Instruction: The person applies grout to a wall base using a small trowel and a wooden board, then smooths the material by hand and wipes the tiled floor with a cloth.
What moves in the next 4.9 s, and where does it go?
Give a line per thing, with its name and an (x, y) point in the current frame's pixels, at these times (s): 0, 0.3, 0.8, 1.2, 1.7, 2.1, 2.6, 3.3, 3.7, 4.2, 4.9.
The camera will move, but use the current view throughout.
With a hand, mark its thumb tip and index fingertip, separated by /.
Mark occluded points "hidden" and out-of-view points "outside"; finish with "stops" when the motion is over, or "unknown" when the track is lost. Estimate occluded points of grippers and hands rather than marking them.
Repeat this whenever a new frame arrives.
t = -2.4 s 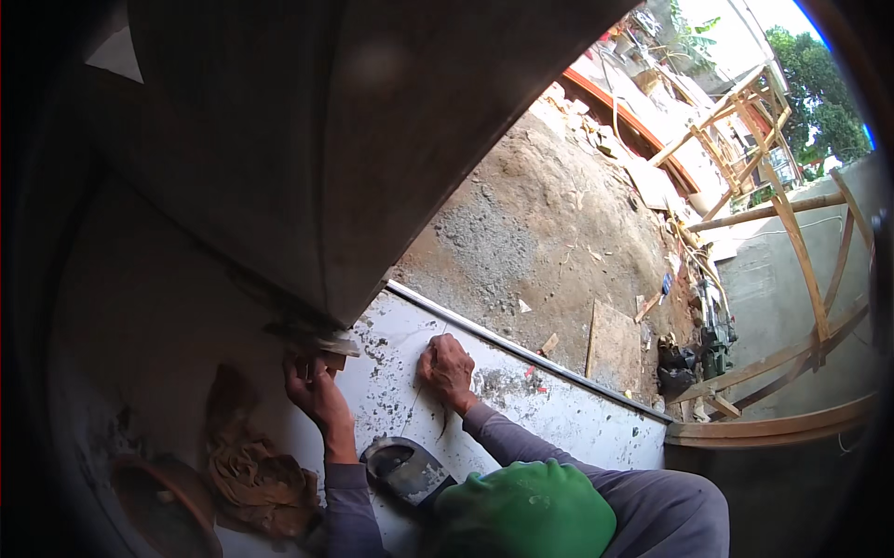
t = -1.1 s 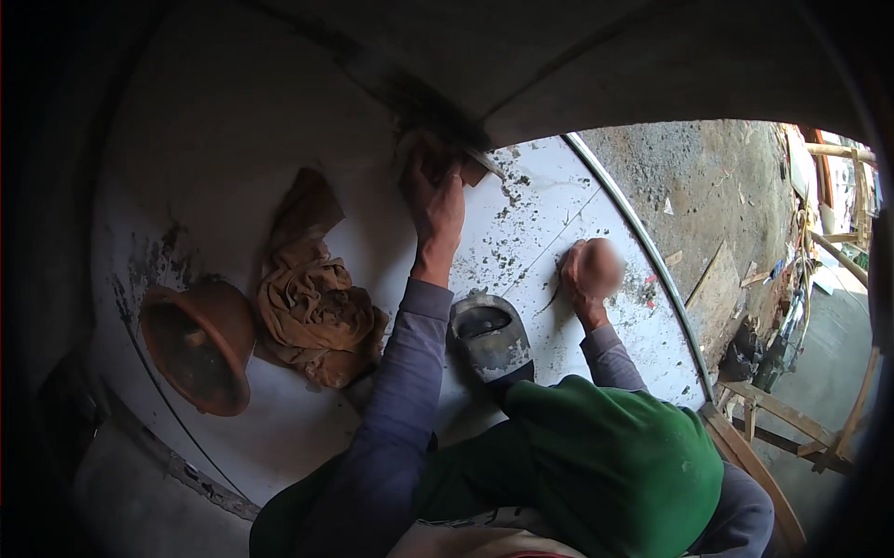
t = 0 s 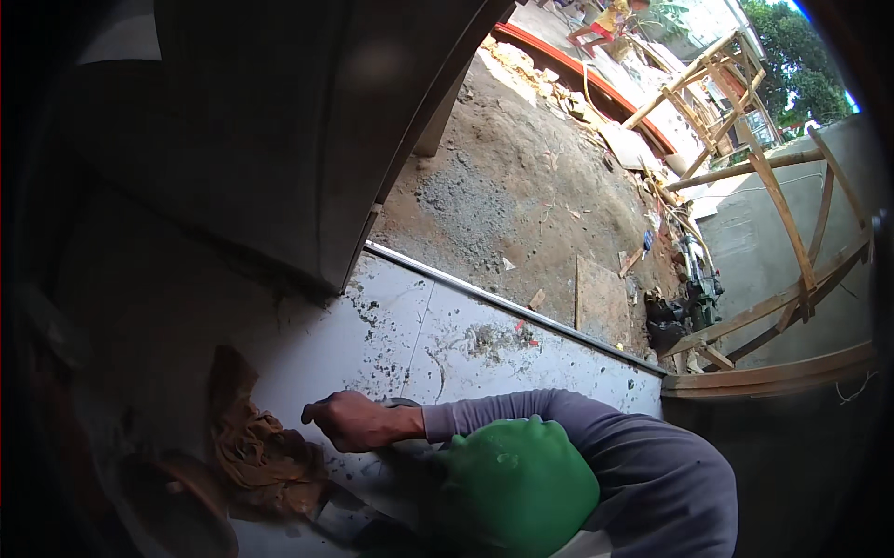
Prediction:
mortar-coated wooden float board: (49, 328) hidden hidden (125, 540) hidden hidden (143, 530) (115, 500) (148, 341) (194, 262) (196, 263)
small wooden-handled trowel: hidden (164, 500) hidden hidden hidden (155, 521) (127, 506) (170, 491) stops
right hand: (327, 427)/(318, 422) (275, 456)/(256, 452) (184, 506)/(176, 503) (171, 509)/(160, 509) (182, 514)/(177, 504) (156, 514)/(157, 503) (147, 495)/(134, 506) (213, 482)/(191, 481) (338, 392)/(325, 384) (319, 371)/(307, 356) (327, 373)/(311, 353)

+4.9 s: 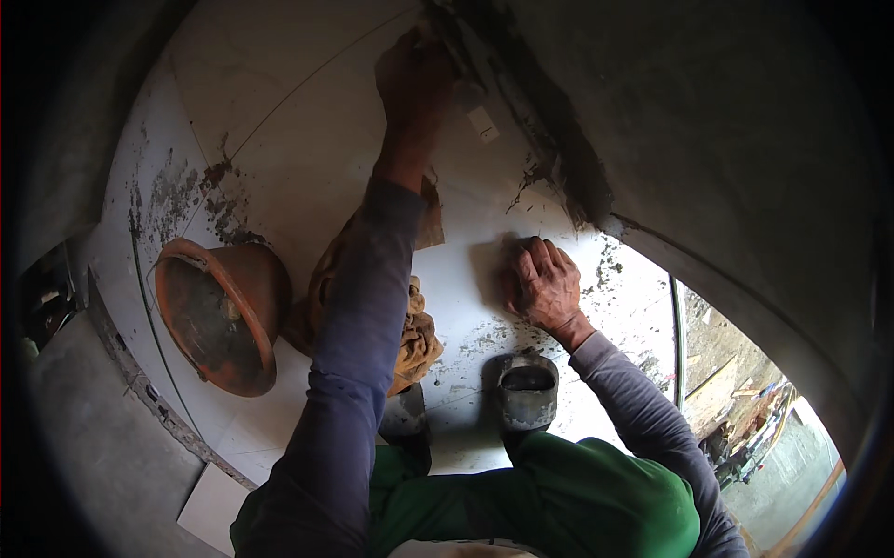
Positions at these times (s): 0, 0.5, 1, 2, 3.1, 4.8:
mortar-coated wooden float board: (455, 53) (496, 81) (438, 47) outside (442, 26) outside
left hand: (448, 37)/(447, 27) (489, 69)/(493, 63) (432, 21)/(437, 15) outside (423, 12)/(426, 10) outside
right hand: (511, 281)/(516, 253) (511, 284)/(515, 249) (477, 249)/(479, 232) (406, 189)/(403, 149) (425, 189)/(416, 124) (424, 190)/(412, 127)

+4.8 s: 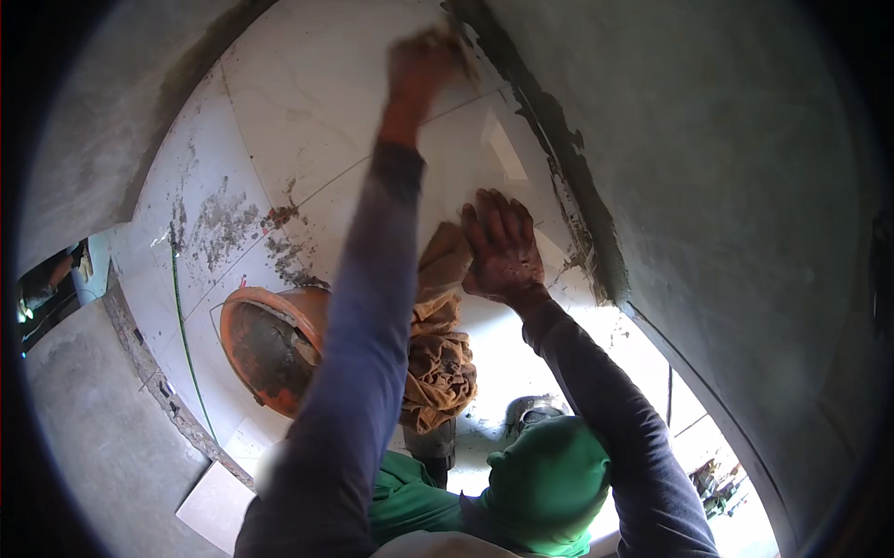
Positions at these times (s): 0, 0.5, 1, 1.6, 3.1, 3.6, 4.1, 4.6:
mortar-coated wooden float board: (458, 49) (483, 53) (524, 133) (584, 260) (441, 48) (449, 51) (496, 116) (549, 212)
left hand: (451, 54)/(455, 49) (474, 36)/(470, 37) (521, 130)/(523, 114) (575, 252)/(576, 233) (405, 41)/(409, 16) (447, 29)/(442, 20) (478, 94)/(482, 86) (546, 200)/(540, 176)
right hand: (477, 261)/(472, 207) (472, 263)/(471, 209) (488, 316)/(492, 282) (610, 387)/(628, 374) (626, 388)/(649, 375) (624, 388)/(648, 375) stops

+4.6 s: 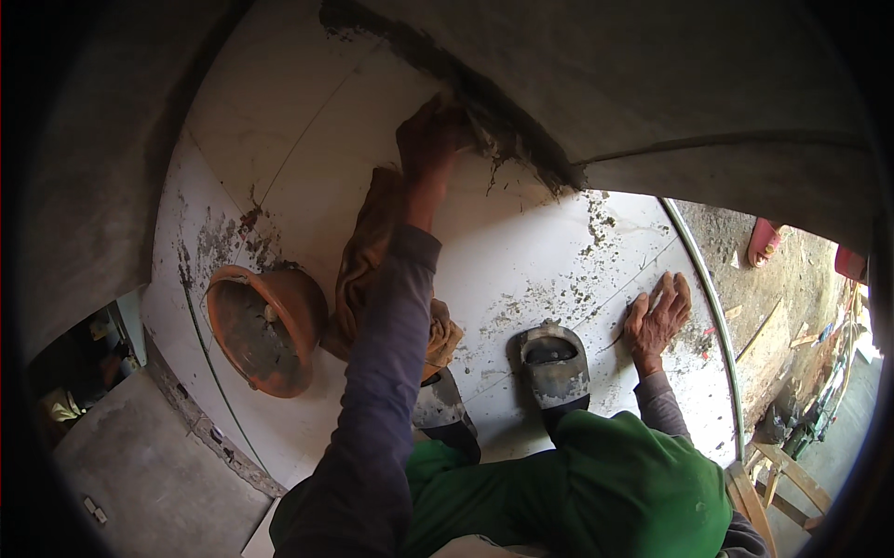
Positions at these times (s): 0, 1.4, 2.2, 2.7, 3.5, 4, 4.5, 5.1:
mortar-coated wooden float board: (471, 123) (330, 24) (422, 82) (495, 149) (564, 205) (571, 193) (517, 160) (509, 135)
left hand: (455, 110)/(450, 96) (326, 42)/(320, 16) (410, 68)/(409, 58) (490, 128)/(485, 111) (552, 198)/(542, 177) (561, 181)/(549, 158) (518, 176)/(508, 165) (511, 138)/(507, 127)

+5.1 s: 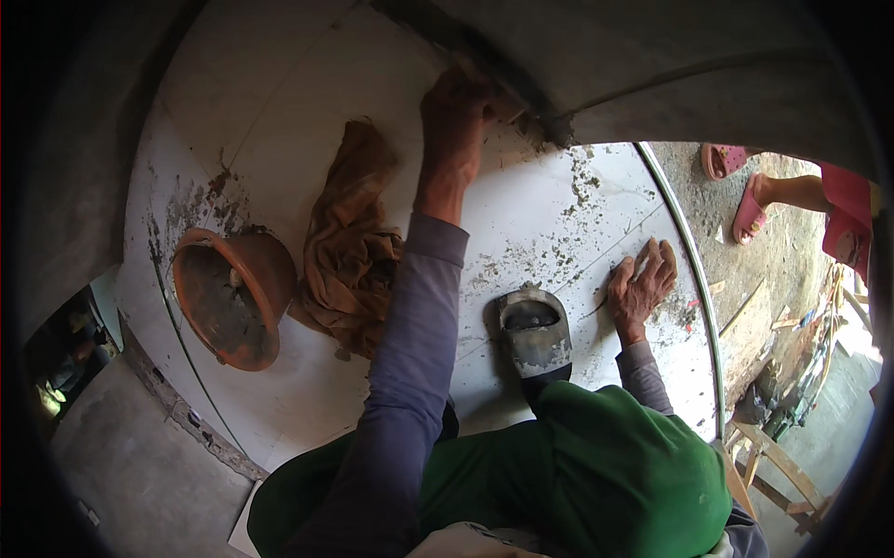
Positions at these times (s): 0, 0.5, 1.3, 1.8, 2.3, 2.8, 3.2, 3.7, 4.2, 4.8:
mortar-coated wooden float board: (492, 88) (500, 120) (473, 102) (474, 45) (353, 22) (441, 30) (542, 175) (310, 321) (176, 426) (88, 422)
small wooden-handled trowel: (235, 279) (235, 279) (235, 279) (235, 279) (235, 279) (235, 279) (235, 279) (235, 279) (183, 261) (94, 293)
orange mortar bucket: (232, 299) (232, 299) (232, 299) (232, 299) (232, 299) (232, 299) (232, 299) (232, 299) (188, 271) (116, 219)
brown cloth rag: (349, 254) (349, 254) (349, 254) (349, 254) (349, 254) (349, 254) (349, 254) (349, 254) (349, 254) (281, 263)
left hand: (493, 91)/(490, 81) (498, 121)/(493, 109) (471, 107)/(464, 94) (460, 46)/(462, 39) (340, 23)/(340, 17) (444, 38)/(438, 28) (526, 163)/(520, 141) (60, 213)/(75, 174) (169, 452)/(159, 426) (82, 447)/(77, 422)
right hand: (630, 262)/(653, 238) (632, 263)/(653, 240) (631, 263)/(653, 240) (632, 262)/(655, 239) (631, 265)/(652, 241) (639, 270)/(661, 246) (634, 261)/(655, 241) (294, 337)/(295, 310) (198, 264)/(209, 256) (371, 258)/(348, 208)

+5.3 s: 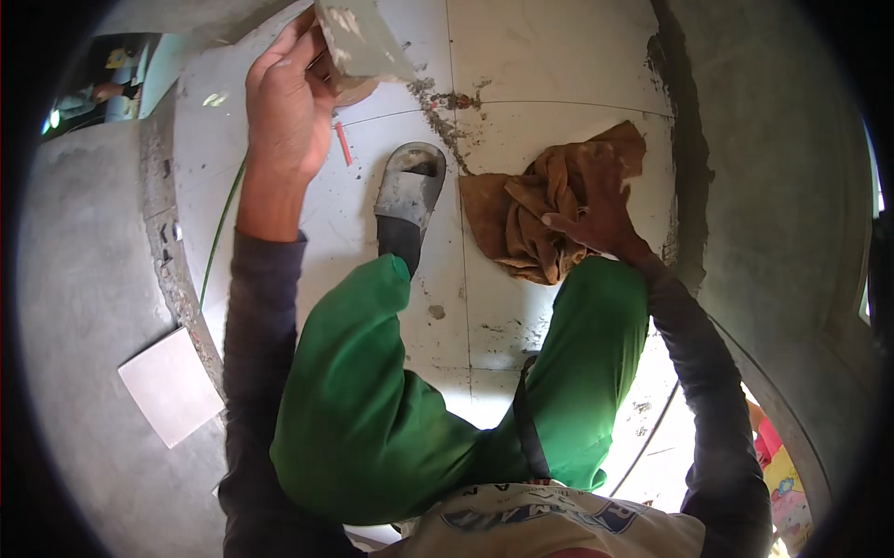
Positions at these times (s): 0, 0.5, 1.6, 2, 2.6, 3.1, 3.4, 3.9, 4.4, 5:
mortar-coated wooden float board: (360, 36) outside outside outside outside (395, 3) outside outside outside outside
brown cloth rag: (548, 206) (509, 95) outside (550, 25) (563, 38) (562, 21) (563, 17) (550, 14) (541, 3) (560, 21)
left hand: (310, 27)/(332, 8) outside outside outside outside outside outside outside outside outside
right hand: (554, 224)/(576, 156) (513, 101)/(517, 65) (553, 39)/(546, 26) (563, 20)/(588, 13) (598, 13)/(631, 17) outside outside outside outside outside

